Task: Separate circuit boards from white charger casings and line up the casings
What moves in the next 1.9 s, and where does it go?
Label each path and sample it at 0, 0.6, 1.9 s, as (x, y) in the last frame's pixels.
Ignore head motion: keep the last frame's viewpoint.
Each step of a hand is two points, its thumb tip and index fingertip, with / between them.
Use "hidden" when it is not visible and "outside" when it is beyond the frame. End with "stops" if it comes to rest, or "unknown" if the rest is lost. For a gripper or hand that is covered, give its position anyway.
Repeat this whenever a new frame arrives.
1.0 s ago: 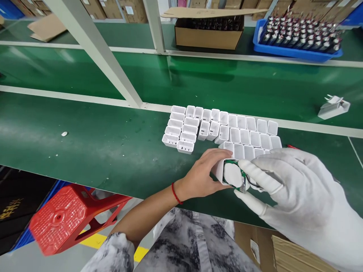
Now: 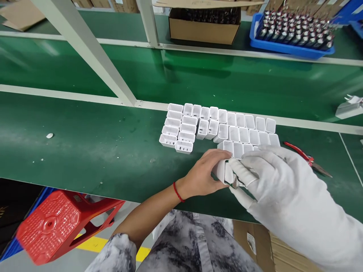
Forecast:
white charger casing: (222, 172) (220, 166) (232, 169)
circuit board with white plug cap: (231, 174) (227, 166) (221, 163)
left hand: (235, 186)/(233, 159) (233, 184)/(223, 153) (241, 172)/(235, 157)
right hand: (241, 170)/(237, 173) (249, 174)/(267, 136) (224, 171)/(219, 148)

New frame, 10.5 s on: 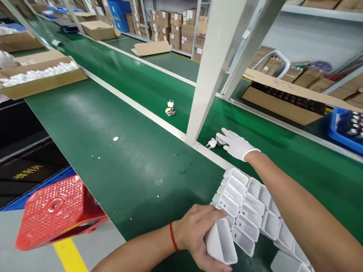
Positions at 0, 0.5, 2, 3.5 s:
white charger casing: (221, 242) (218, 233) outside outside
circuit board with white plug cap: (220, 141) (266, 155) hidden outside
left hand: outside/(230, 212) outside/(227, 212) outside outside
right hand: (226, 146)/(215, 137) (246, 155)/(250, 151) unknown

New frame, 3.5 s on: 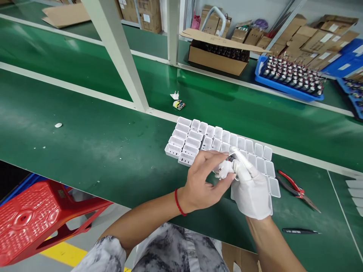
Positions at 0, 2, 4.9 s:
white charger casing: (234, 165) (253, 123) hidden
circuit board with white plug cap: (226, 168) (254, 117) hidden
white charger casing: (172, 151) (165, 147) (189, 159)
circuit board with white plug cap: (178, 104) (210, 109) (187, 157)
left hand: (236, 175)/(231, 159) (181, 164)/(170, 148) (207, 174)/(208, 148)
right hand: (232, 157)/(226, 147) (207, 115)/(212, 106) (205, 173)/(210, 141)

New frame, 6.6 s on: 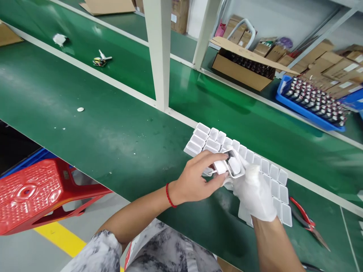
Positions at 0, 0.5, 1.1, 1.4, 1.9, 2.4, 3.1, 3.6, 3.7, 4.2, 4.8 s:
white charger casing: (235, 165) (240, 163) (243, 130) (250, 133) (305, 151) (305, 151) (305, 151) (305, 151) (305, 151) (305, 151) hidden
circuit board with white plug cap: (232, 165) (236, 164) (246, 124) (253, 128) (309, 145) (309, 145) (309, 145) (309, 145) (309, 145) (309, 145) hidden
white charger casing: (193, 148) (193, 148) (194, 149) (195, 149) (188, 148) (213, 168) (210, 173) (209, 176) (208, 175) (208, 174) (210, 166)
left hand: (226, 173)/(230, 160) (230, 175)/(237, 154) (193, 160)/(191, 144) (195, 156)/(192, 145) (187, 158)/(194, 139) (211, 183)/(225, 162) (212, 188)/(219, 161) (211, 183)/(218, 162) (209, 182)/(216, 162) (211, 185)/(215, 161) (217, 181)/(212, 154)
right hand: (246, 157)/(220, 146) (219, 170)/(224, 148) (234, 127)/(242, 129) (242, 126)/(256, 125) (226, 189)/(220, 175) (201, 199)/(195, 197) (202, 197)/(195, 196) (200, 198)/(193, 196) (199, 198)/(192, 195) (202, 197)/(194, 195) (210, 202)/(204, 190)

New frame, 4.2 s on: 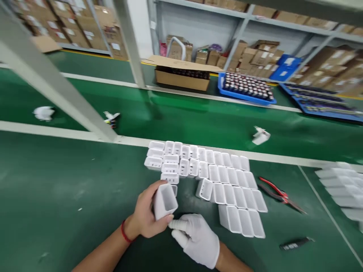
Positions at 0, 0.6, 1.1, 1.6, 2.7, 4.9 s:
white charger casing: (165, 201) (161, 193) (136, 197) (155, 205) (165, 218) (186, 216)
circuit board with white plug cap: (112, 119) (112, 119) (112, 119) (133, 127) hidden hidden
left hand: (171, 213)/(168, 182) (171, 208)/(161, 177) (150, 214)/(138, 179) (166, 226)/(159, 186) (176, 242)/(169, 194) (198, 238)/(202, 203)
right hand: (175, 227)/(167, 227) (178, 232)/(167, 221) (147, 139)/(150, 126) (135, 135)/(141, 118) (184, 221)/(184, 174) unknown

